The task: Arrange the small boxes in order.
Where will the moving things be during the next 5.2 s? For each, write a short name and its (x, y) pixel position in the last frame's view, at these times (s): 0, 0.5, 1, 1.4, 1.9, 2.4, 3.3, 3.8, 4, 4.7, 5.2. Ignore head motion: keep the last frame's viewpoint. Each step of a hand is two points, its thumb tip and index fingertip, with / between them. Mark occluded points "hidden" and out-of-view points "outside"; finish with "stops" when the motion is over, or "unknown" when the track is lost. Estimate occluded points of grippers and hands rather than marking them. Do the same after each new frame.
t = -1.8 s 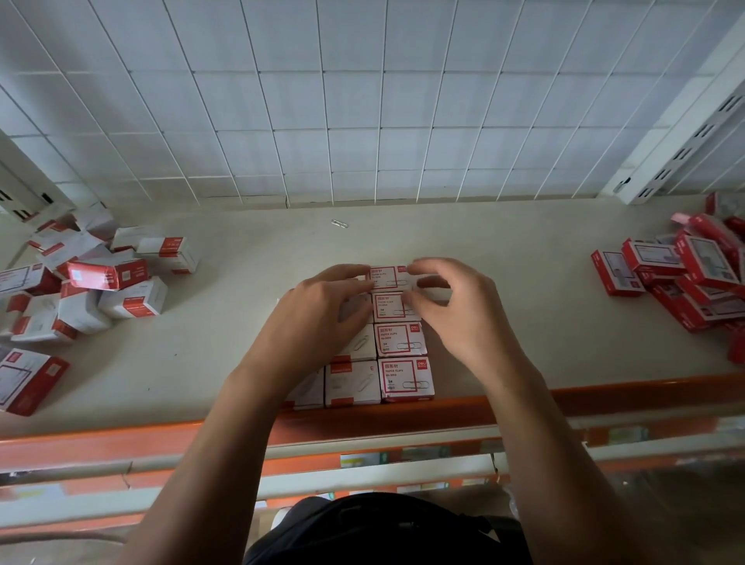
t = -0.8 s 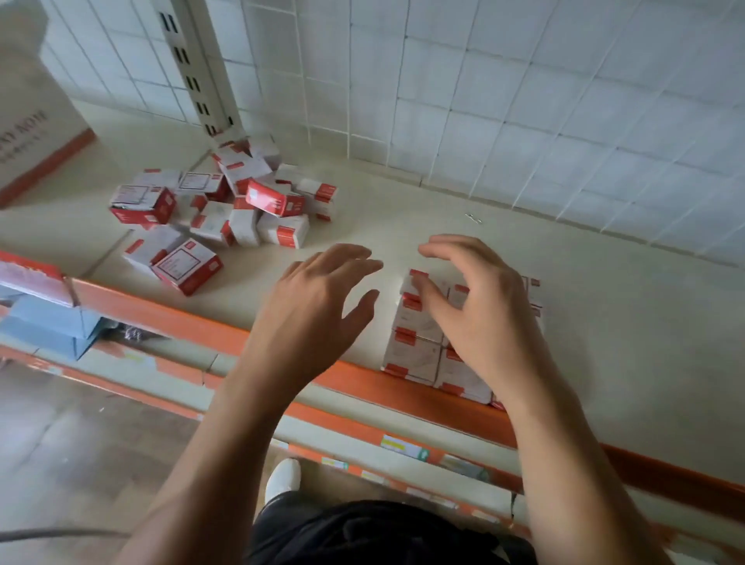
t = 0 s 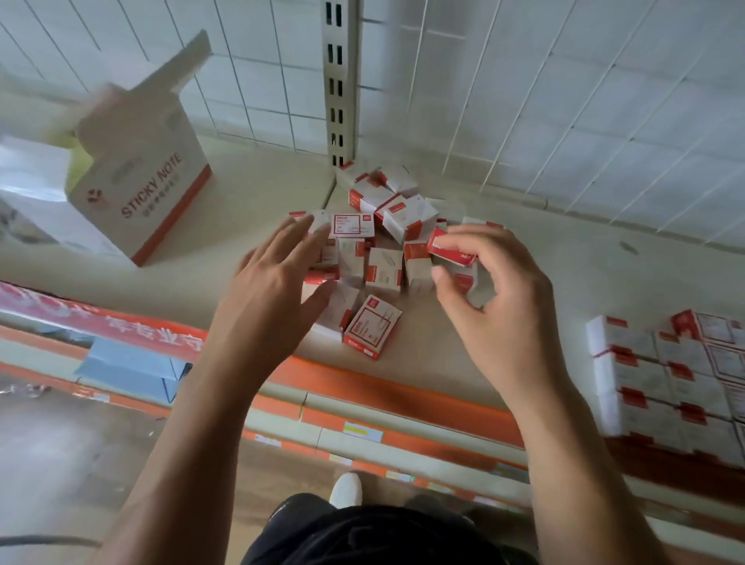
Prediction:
red and white paper clip box: (452, 246) (452, 247) (619, 283) (731, 334) (664, 317) (668, 295) (713, 297) (691, 298) (694, 290) (680, 298) (678, 296)
red and white paper clip box: (325, 254) (349, 254) (557, 308) (689, 380) stops
left hand: (328, 285)/(323, 230) (364, 278)/(360, 231) (576, 339)/(573, 283) (720, 410)/(709, 358) (686, 344)/(714, 290) (715, 321)/(719, 263) (742, 342)/outside (707, 319)/outside (726, 311)/outside (706, 310)/(712, 285) (719, 354)/(695, 325)
right hand: (447, 266)/(447, 242) (456, 262)/(457, 235) (641, 310)/(668, 270) outside (732, 345)/(737, 312) (723, 331)/(744, 269) outside outside outside (744, 308)/(708, 300) outside/(737, 311)

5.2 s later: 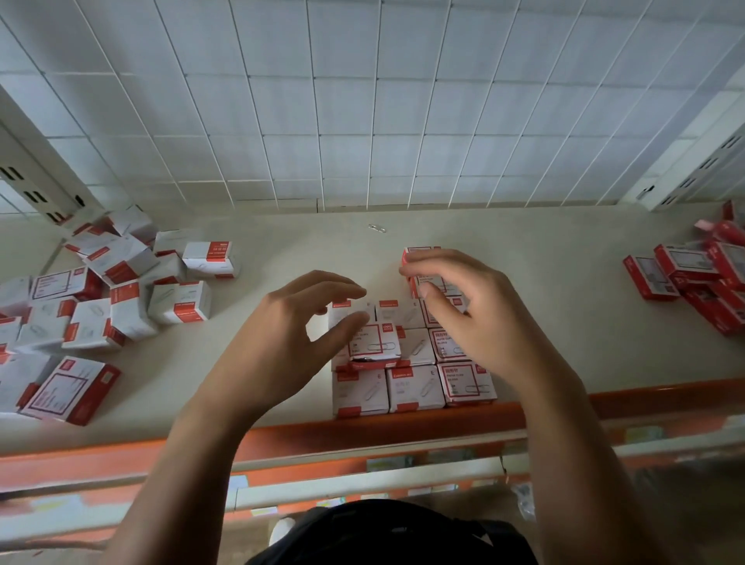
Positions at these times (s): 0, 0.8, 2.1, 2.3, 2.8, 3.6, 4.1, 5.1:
red and white paper clip box: (374, 344) (371, 325) (429, 250) stops
red and white paper clip box: (71, 389) (71, 389) (71, 389) (71, 389) (71, 389) (71, 389) (92, 374) (432, 305)
white paper clip box with red tab: (17, 382) (17, 382) (17, 382) (17, 382) (17, 382) (17, 382) (5, 386) (349, 346)
left hand: (364, 314)/(366, 290) (358, 344)/(361, 304) (421, 278)/(430, 251) (429, 278)/(436, 260) (359, 301)/(356, 258) (21, 406)/(14, 363) (36, 399)/(3, 377) (368, 362)/(363, 317)
right hand: (426, 287)/(406, 267) (384, 345)/(376, 312) (454, 263)/(445, 232) (460, 266)/(448, 232) (414, 262)/(414, 219) (87, 375)/(73, 332) (62, 410)/(75, 352) (412, 330)/(437, 280)

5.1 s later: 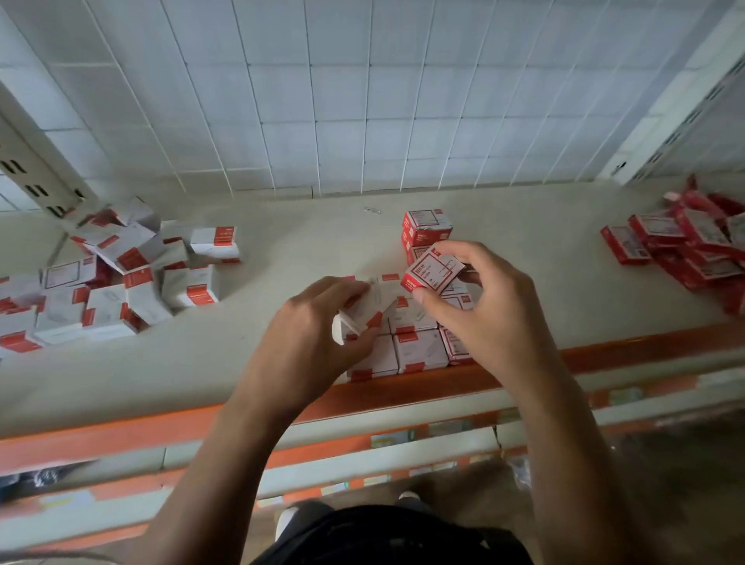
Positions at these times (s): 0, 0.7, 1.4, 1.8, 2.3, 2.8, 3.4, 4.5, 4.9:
red and white paper clip box: (433, 271) (413, 277) (439, 247) (439, 246) (438, 240) (438, 240) (438, 240) (434, 249) (434, 245)
white paper clip box with red tab: (359, 312) (376, 297) hidden hidden (369, 306) (364, 297) (383, 251) (391, 256) (392, 258)
left hand: (377, 327)/(370, 286) (408, 298)/(398, 257) (422, 284)/(409, 235) (413, 280)/(403, 240) (393, 333)/(355, 282) (368, 310)/(355, 274) (382, 263)/(374, 231) (424, 253)/(411, 228) (431, 251)/(429, 216)
right hand: (416, 294)/(436, 248) (418, 293)/(421, 247) (452, 263)/(446, 229) (451, 259)/(444, 230) (408, 289)/(397, 257) (383, 308)/(370, 275) (422, 254)/(415, 220) (446, 257)/(447, 207) (450, 253)/(440, 220)

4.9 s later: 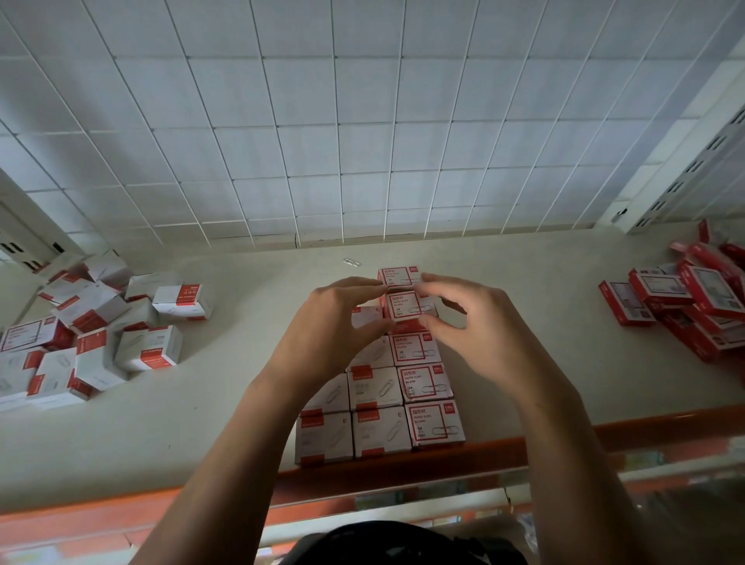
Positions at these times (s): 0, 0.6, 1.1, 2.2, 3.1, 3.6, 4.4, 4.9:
white paper clip box with red tab: (149, 348) (149, 348) (149, 348) (228, 364) (372, 333) (363, 344) (320, 310) (311, 306)
white paper clip box with red tab: (98, 359) (98, 359) (98, 359) (142, 374) (316, 371) (311, 379) stops
left hand: (398, 317)/(398, 278) (280, 349)/(277, 317) (57, 418)/(50, 385) (156, 398)/(155, 348) (352, 381)/(342, 313) (351, 360)/(356, 310) (332, 335)/(321, 286) (311, 320)/(316, 279)
right hand: (421, 318)/(411, 281) (308, 337)/(301, 299) (153, 365)/(137, 332) (223, 378)/(224, 342) (375, 355)/(372, 305) (380, 332)/(365, 304) (331, 318)/(353, 293) (364, 291)/(363, 273)

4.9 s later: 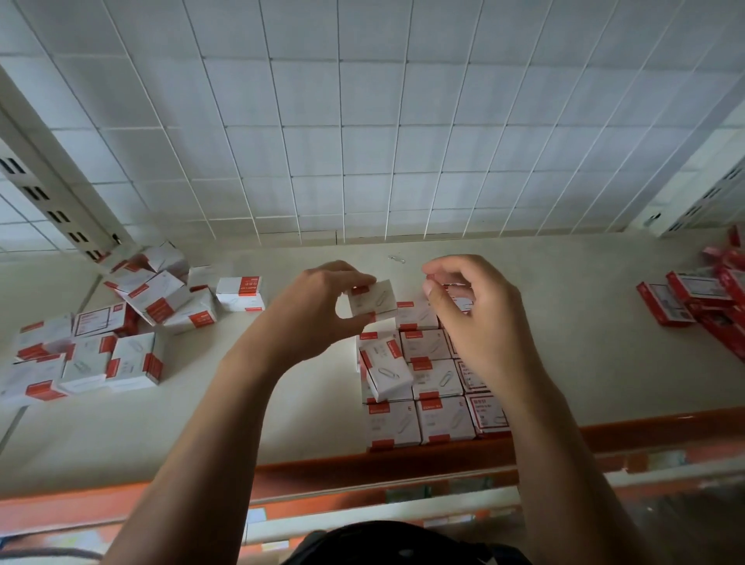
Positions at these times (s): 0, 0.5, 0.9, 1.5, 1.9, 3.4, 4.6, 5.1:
white paper clip box with red tab: (371, 299) (374, 312) (375, 319) stops
white paper clip box with red tab: (385, 367) (385, 367) (385, 367) (385, 367) (386, 382) (403, 279) hidden (408, 289)
left hand: (374, 312)/(377, 273) (370, 319)/(380, 290) (371, 311)/(381, 298) (374, 363)/(379, 333) (383, 389)/(384, 336) (383, 301)/(380, 259) (297, 317)/(297, 298) (169, 344)/(171, 323)
right hand: (430, 285)/(429, 268) (442, 281)/(438, 267) (440, 287)/(434, 276) (410, 336)/(398, 313) (414, 343)/(403, 320) (415, 294)/(398, 270) (313, 301)/(303, 282) (239, 302)/(228, 277)

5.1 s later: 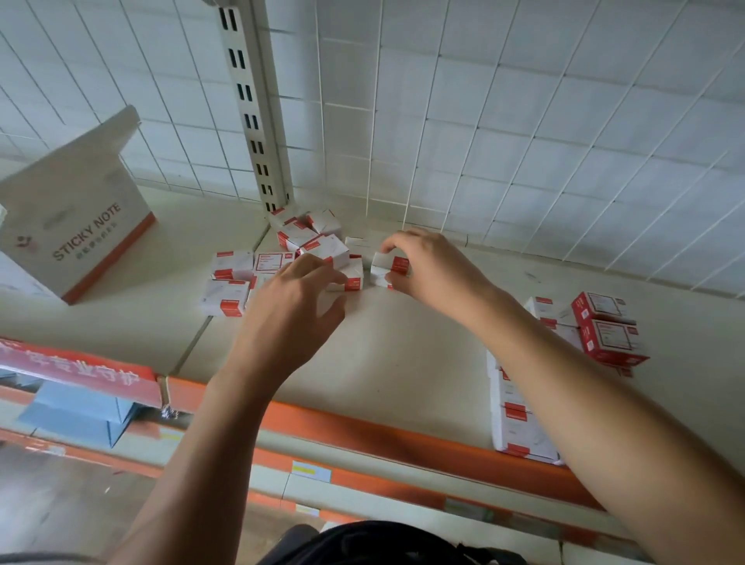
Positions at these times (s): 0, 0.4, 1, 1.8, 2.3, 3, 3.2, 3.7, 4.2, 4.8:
white paper clip box with red tab: (390, 270) (388, 279) (523, 316) (626, 373) (599, 347) (590, 311) (564, 309) (541, 313) (516, 296) (518, 301)
white paper clip box with red tab: (326, 250) (330, 256) (446, 313) (542, 375) stops
left hand: (339, 299)/(344, 281) (327, 270)/(327, 241) (444, 328)/(449, 299) (579, 399)/(589, 343) (579, 366)/(582, 320) (569, 312)/(567, 296) (564, 348)/(553, 293) (528, 332)/(536, 290) (503, 305)/(510, 272) (539, 338)/(531, 315)
right hand: (390, 278)/(385, 254) (385, 284)/(381, 261) (519, 320)/(516, 288) (633, 375)/(620, 334) (630, 350)/(612, 322) (600, 309)/(596, 280) (576, 316)/(589, 292) (555, 335)/(546, 302) (525, 304)/(522, 291) (542, 316)/(526, 304)

